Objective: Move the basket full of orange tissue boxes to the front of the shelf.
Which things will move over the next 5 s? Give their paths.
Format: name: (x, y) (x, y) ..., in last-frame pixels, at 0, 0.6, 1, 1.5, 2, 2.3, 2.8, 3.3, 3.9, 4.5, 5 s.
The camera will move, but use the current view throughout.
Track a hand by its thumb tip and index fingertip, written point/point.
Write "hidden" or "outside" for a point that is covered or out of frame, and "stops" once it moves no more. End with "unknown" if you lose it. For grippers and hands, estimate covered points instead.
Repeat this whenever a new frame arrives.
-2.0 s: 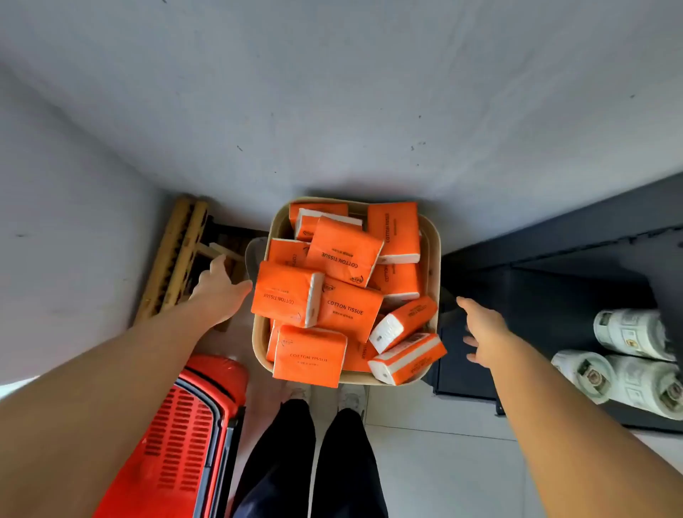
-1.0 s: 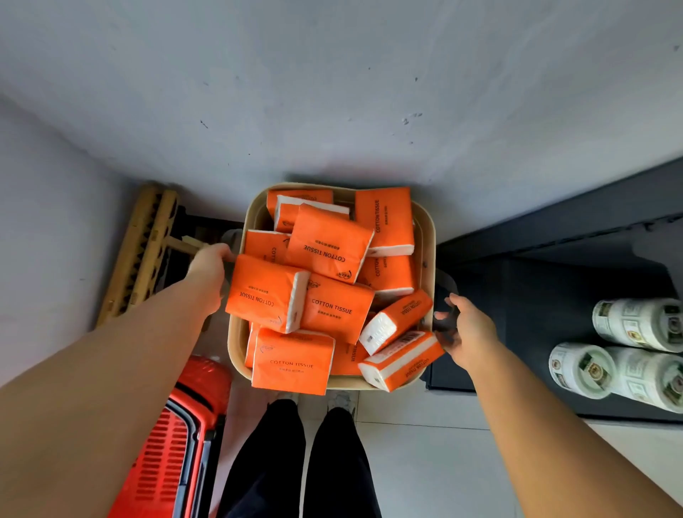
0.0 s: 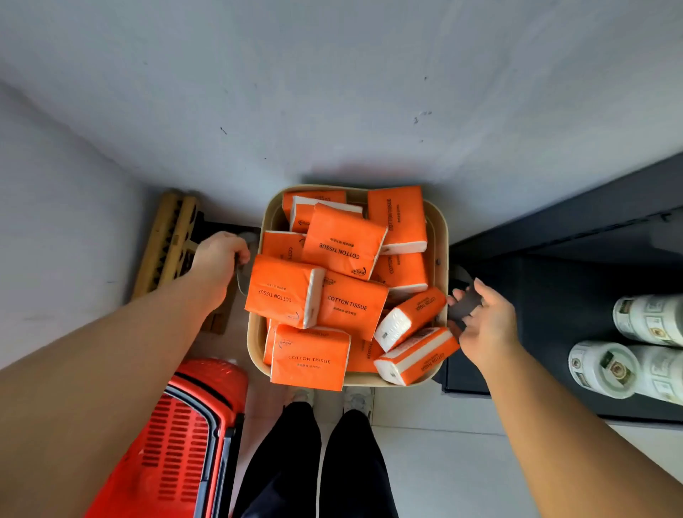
beige basket with dark handles: (349, 285) (366, 311) (475, 469) outside outside outside hidden hidden hidden hidden hidden
orange tissue pack: (398, 219) (457, 229) (623, 346) outside outside outside hidden hidden hidden hidden hidden
orange tissue pack: (344, 241) (380, 243) (534, 358) outside outside outside hidden hidden hidden hidden hidden
orange tissue pack: (401, 273) (446, 304) (590, 455) outside outside outside hidden hidden hidden hidden hidden
orange tissue pack: (285, 292) (278, 289) (364, 399) outside outside outside hidden hidden hidden hidden hidden
orange tissue pack: (352, 305) (365, 331) (471, 462) outside outside outside hidden hidden hidden hidden hidden
left hand: (244, 260)/(241, 252) (249, 236)/(244, 230) (353, 310)/(340, 307) outside outside unknown
right hand: (470, 280)/(462, 283) (530, 359)/(526, 363) outside outside outside outside unknown

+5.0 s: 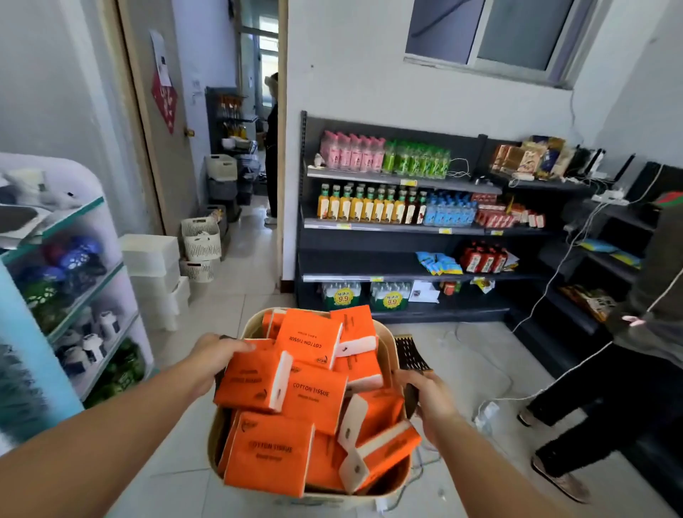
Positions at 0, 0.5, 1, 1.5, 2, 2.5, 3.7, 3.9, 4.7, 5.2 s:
beige basket with dark handles: (311, 406) (318, 324) (309, 279) (321, 246) (338, 240) (352, 232) (367, 225) (369, 227) (381, 235) (372, 241)
orange tissue pack: (354, 329) (346, 274) (330, 244) (342, 223) (357, 219) (368, 213) (384, 210) (388, 212) (394, 220) (382, 226)
orange tissue pack: (308, 339) (313, 279) (305, 249) (320, 227) (340, 221) (353, 216) (369, 212) (373, 214) (380, 225) (369, 232)
orange tissue pack: (361, 371) (352, 299) (334, 262) (342, 238) (358, 232) (370, 225) (383, 220) (386, 223) (396, 229) (386, 235)
orange tissue pack: (253, 378) (278, 304) (279, 264) (297, 237) (318, 229) (333, 225) (351, 218) (353, 220) (366, 232) (357, 239)
orange tissue pack: (314, 395) (321, 315) (309, 274) (321, 246) (340, 237) (354, 232) (367, 225) (369, 227) (384, 235) (375, 242)
left hand: (257, 347)/(246, 348) (272, 283)/(267, 289) (273, 250)/(271, 252) (296, 229)/(291, 232) (319, 215)/(310, 222) (332, 216)/(327, 216) (349, 215)/(348, 209) (354, 212)/(351, 216) (364, 225)/(360, 225) (352, 233)/(354, 231)
right hand: (394, 376)/(399, 378) (378, 302)/(376, 306) (362, 262)/(358, 268) (358, 244)/(360, 246) (368, 236)/(373, 242) (380, 232)/(386, 234) (398, 226)/(399, 229) (400, 227)/(401, 231) (408, 233)/(411, 240) (395, 238)/(400, 247)

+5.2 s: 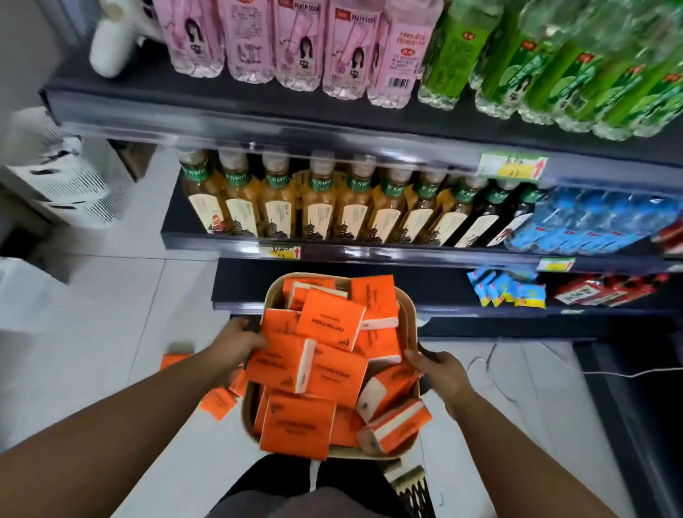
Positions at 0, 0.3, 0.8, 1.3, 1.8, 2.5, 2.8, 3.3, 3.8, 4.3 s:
beige basket with dark handles: (330, 366) (305, 382) (298, 392) (324, 400) (351, 399) (357, 401) (373, 401) (379, 402) (384, 409) (383, 400)
orange tissue pack: (375, 301) (343, 310) (322, 324) (336, 341) (366, 348) (372, 360) (387, 364) (394, 369) (401, 374) (402, 366)
orange tissue pack: (330, 319) (297, 336) (285, 357) (312, 374) (343, 374) (353, 382) (371, 380) (376, 378) (381, 382) (381, 374)
orange tissue pack: (379, 345) (355, 352) (341, 359) (357, 372) (380, 379) (382, 386) (397, 385) (397, 373) stops
orange tissue pack: (281, 361) (251, 384) (254, 413) (291, 426) (320, 419) (334, 418) (354, 411) (354, 400) (357, 401) (358, 392)
orange tissue pack: (336, 375) (311, 389) (309, 402) (334, 412) (359, 413) (364, 414) (382, 408) (380, 396) (382, 399) (382, 393)
left hand: (267, 345)/(274, 340) (244, 371)/(245, 360) (245, 404)/(236, 391) (279, 420)/(267, 417) (311, 414)/(300, 405) (327, 413)/(317, 407) (350, 406)/(342, 403) (355, 392)/(347, 390) (362, 399)/(345, 385) (368, 393)/(355, 369)
right hand: (405, 349)/(416, 363) (381, 359)/(395, 366) (364, 370)/(381, 370) (375, 376)/(387, 381) (406, 391)/(406, 393) (409, 399)/(409, 399) (422, 393)/(422, 397) (415, 383)/(411, 383) (414, 398)/(413, 388) (413, 402)/(411, 381)

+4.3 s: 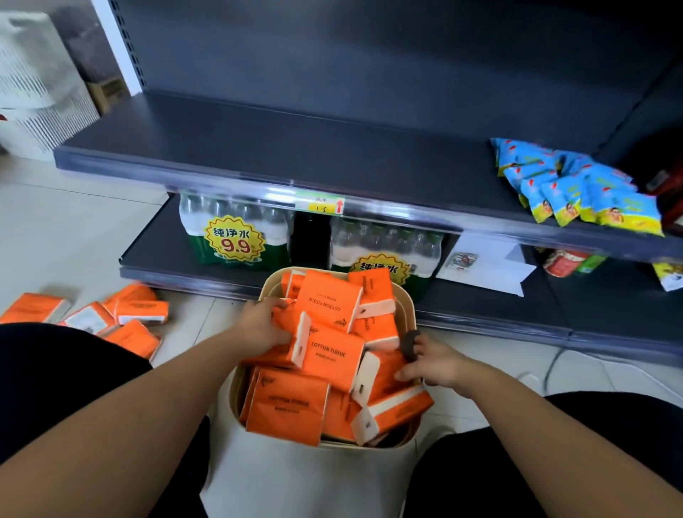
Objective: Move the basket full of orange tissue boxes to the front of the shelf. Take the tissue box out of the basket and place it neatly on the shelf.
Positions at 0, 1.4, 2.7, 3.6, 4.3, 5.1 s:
beige basket with dark handles: (326, 359) (332, 318) (334, 284) stops
orange tissue pack: (372, 292) (373, 284) (397, 250) (380, 235) (380, 202) (374, 223)
orange tissue pack: (328, 301) (329, 297) (339, 279) (343, 271) (339, 202) (375, 195)
left hand: (296, 341)/(286, 306) (340, 255)/(348, 243) (327, 280)/(335, 247) (351, 227)/(350, 224) (342, 175)/(357, 204) (375, 251)/(377, 181)
right hand: (394, 379)/(397, 346) (407, 322)/(411, 321) (406, 257)/(412, 248) (395, 249)/(387, 241) (377, 229)/(380, 214) (374, 257)/(390, 182)

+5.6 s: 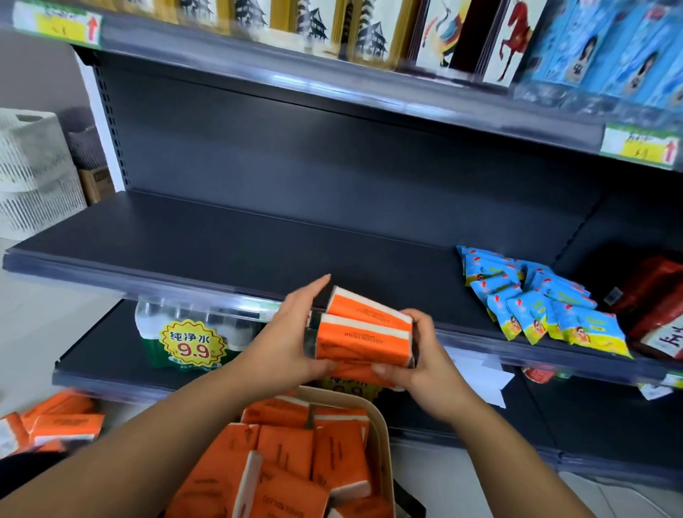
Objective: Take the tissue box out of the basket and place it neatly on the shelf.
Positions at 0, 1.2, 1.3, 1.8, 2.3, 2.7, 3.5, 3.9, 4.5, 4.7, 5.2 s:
orange tissue pack: (363, 347) (426, 263) (428, 258) (435, 250) (439, 246) (443, 240) stops
orange tissue pack: (369, 312) (433, 241) (434, 236) (438, 228) (445, 225) stops
orange tissue pack: (341, 459) hidden hidden hidden hidden hidden (333, 451) (337, 454) (360, 376) (347, 388) (366, 356)
orange tissue pack: (285, 451) hidden hidden hidden hidden hidden (292, 453) (291, 451) (304, 436) (302, 378) (332, 365)
left hand: (342, 364)/(331, 274) (413, 261)/(416, 227) (416, 254)/(420, 224) (419, 252)/(417, 228) (423, 246)/(410, 216) (376, 270)/(386, 246) (295, 459)/(314, 422) (282, 451)/(297, 417) (301, 424)/(299, 391) (312, 387)/(316, 363) (353, 312)/(361, 348)
right hand: (374, 366)/(394, 313) (453, 265)/(463, 235) (455, 260)/(464, 233) (466, 250)/(470, 217) (469, 257)/(471, 220) (440, 281)/(439, 255) (340, 461)/(342, 428) (326, 469)/(345, 473) (376, 387)/(375, 377) (366, 387)/(365, 375) (382, 357)/(387, 350)

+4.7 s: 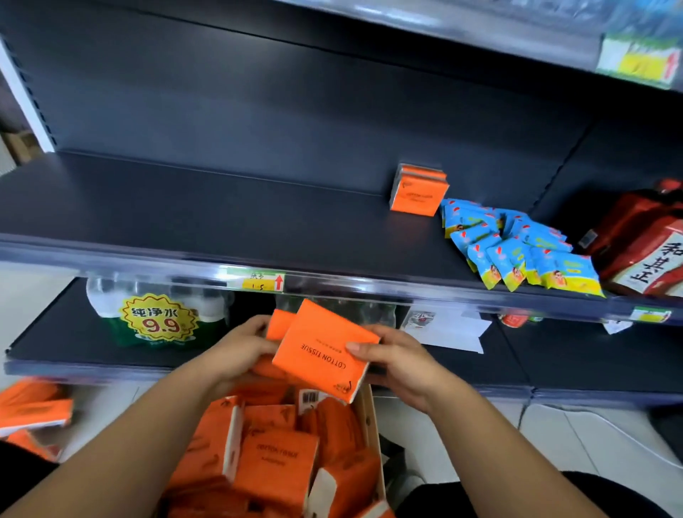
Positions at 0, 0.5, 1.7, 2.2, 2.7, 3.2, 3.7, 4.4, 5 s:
orange tissue pack: (326, 350) (343, 317) (400, 226) (418, 221) (421, 208) (429, 210) stops
orange tissue pack: (277, 344) (305, 332) (405, 192) (418, 197) (424, 187) (430, 187) stops
orange tissue pack: (208, 443) (208, 443) (208, 443) (208, 443) (208, 443) (208, 443) (208, 443) (221, 412) (226, 419)
orange tissue pack: (275, 467) (275, 467) (275, 467) (275, 467) (275, 467) (275, 467) (275, 467) (282, 463) (327, 418)
left hand: (289, 352)/(293, 327) (328, 270)/(340, 308) (400, 223)/(386, 197) (410, 229)/(396, 192) (412, 219)/(408, 193) (425, 218)/(401, 189) (342, 248)/(344, 235) (218, 410)/(231, 368) (253, 410)/(260, 382)
right hand: (345, 347)/(345, 335) (361, 315)/(367, 307) (423, 239)/(432, 198) (440, 227)/(445, 188) (455, 213)/(454, 186) (454, 220)/(460, 186) (416, 244)/(404, 225) (286, 458)/(285, 416) (331, 392)/(316, 364)

